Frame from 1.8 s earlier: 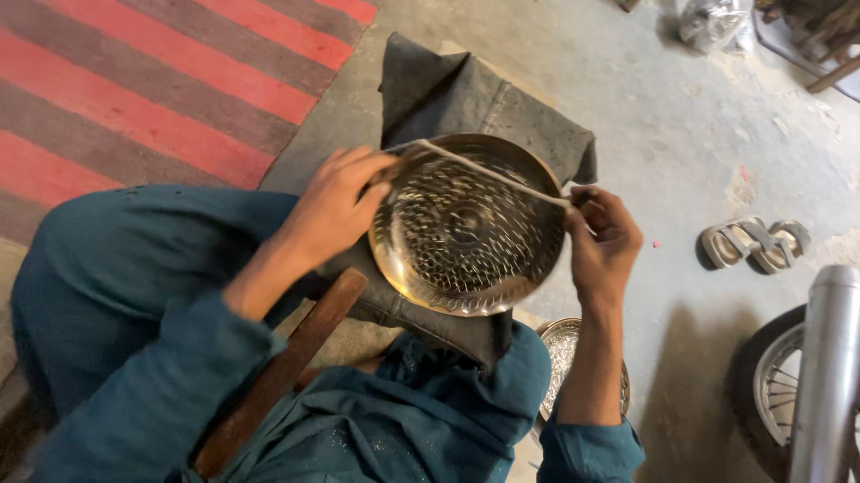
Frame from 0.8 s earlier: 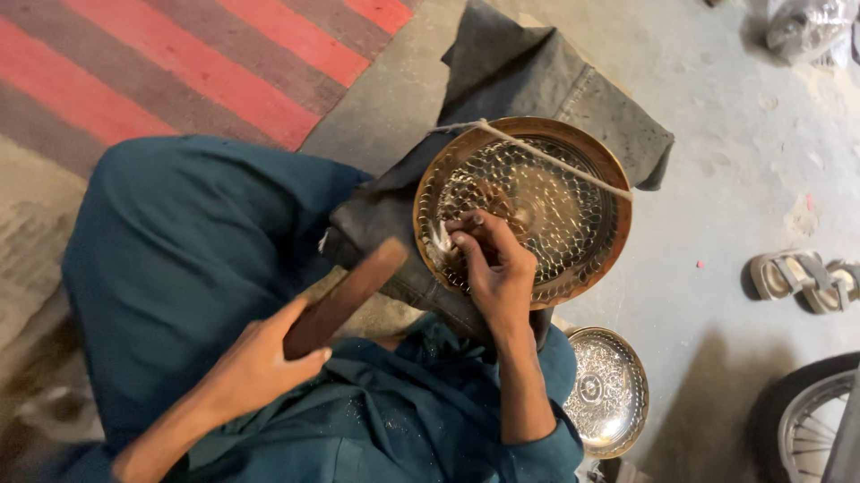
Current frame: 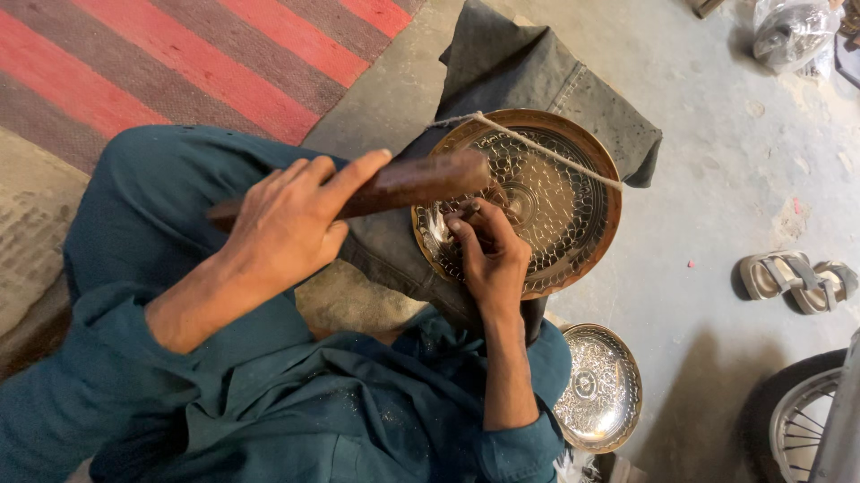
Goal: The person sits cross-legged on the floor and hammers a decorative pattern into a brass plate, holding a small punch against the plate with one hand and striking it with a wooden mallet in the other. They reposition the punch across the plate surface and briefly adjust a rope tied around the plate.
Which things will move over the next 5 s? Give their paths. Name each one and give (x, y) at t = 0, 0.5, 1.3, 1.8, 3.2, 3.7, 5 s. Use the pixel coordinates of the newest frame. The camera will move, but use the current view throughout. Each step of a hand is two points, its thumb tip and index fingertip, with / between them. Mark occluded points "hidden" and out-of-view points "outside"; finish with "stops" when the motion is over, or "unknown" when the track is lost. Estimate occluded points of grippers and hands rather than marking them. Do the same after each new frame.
wooden mallet: (352, 192) (361, 188) (365, 183) (346, 186) (365, 163) (344, 242) (360, 202)
left hand: (342, 220)/(380, 148) (343, 205)/(390, 152) (344, 201)/(386, 146) (339, 191)/(390, 145) (341, 205)/(376, 139) (334, 283)/(338, 213) (335, 231)/(364, 167)
right hand: (459, 222)/(469, 200) (454, 222)/(464, 201) (454, 224)/(460, 208) (456, 224)/(462, 205) (451, 220)/(455, 197) (452, 233)/(453, 207) (450, 232)/(451, 205)

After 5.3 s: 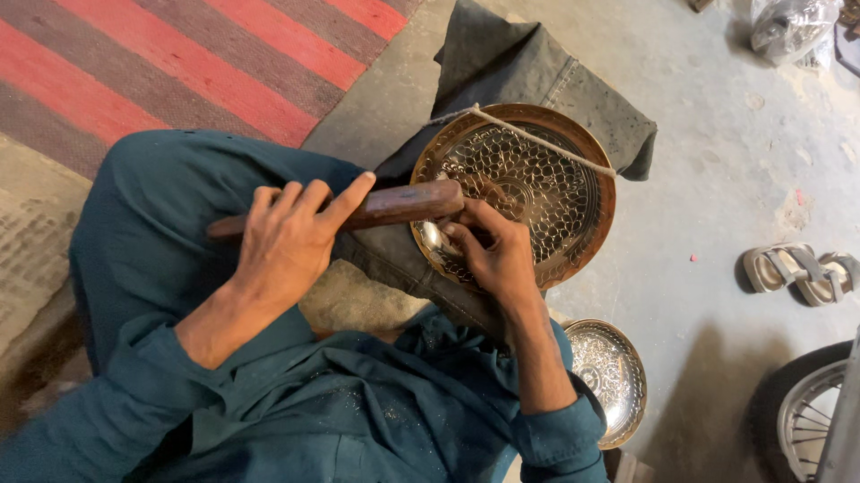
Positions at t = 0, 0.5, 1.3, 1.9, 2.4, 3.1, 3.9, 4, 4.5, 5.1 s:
wooden mallet: (339, 213) (355, 198) (358, 194) (364, 198) (349, 187) (359, 239) (349, 224) (355, 213) (350, 223) (346, 214)
left hand: (332, 225)/(365, 169) (339, 226)/(364, 163) (339, 219)/(366, 157) (352, 234)/(364, 159) (330, 219)/(351, 153) (349, 277)/(356, 206) (339, 239)/(368, 179) (344, 241)/(364, 175) (341, 238)/(370, 180) (340, 231)/(366, 172)

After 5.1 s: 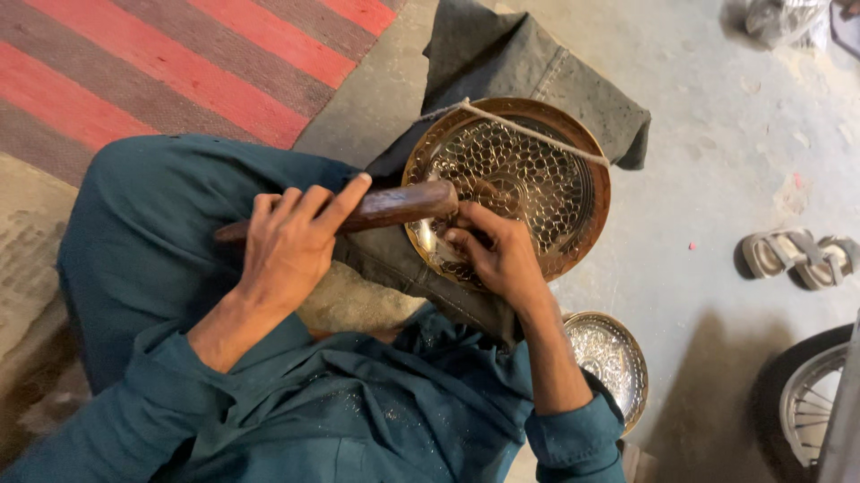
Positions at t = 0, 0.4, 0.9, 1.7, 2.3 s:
left hand: (334, 232)/(358, 171) (336, 236)/(361, 174) (339, 249)/(357, 179) (335, 255)/(354, 190) (341, 263)/(341, 187)

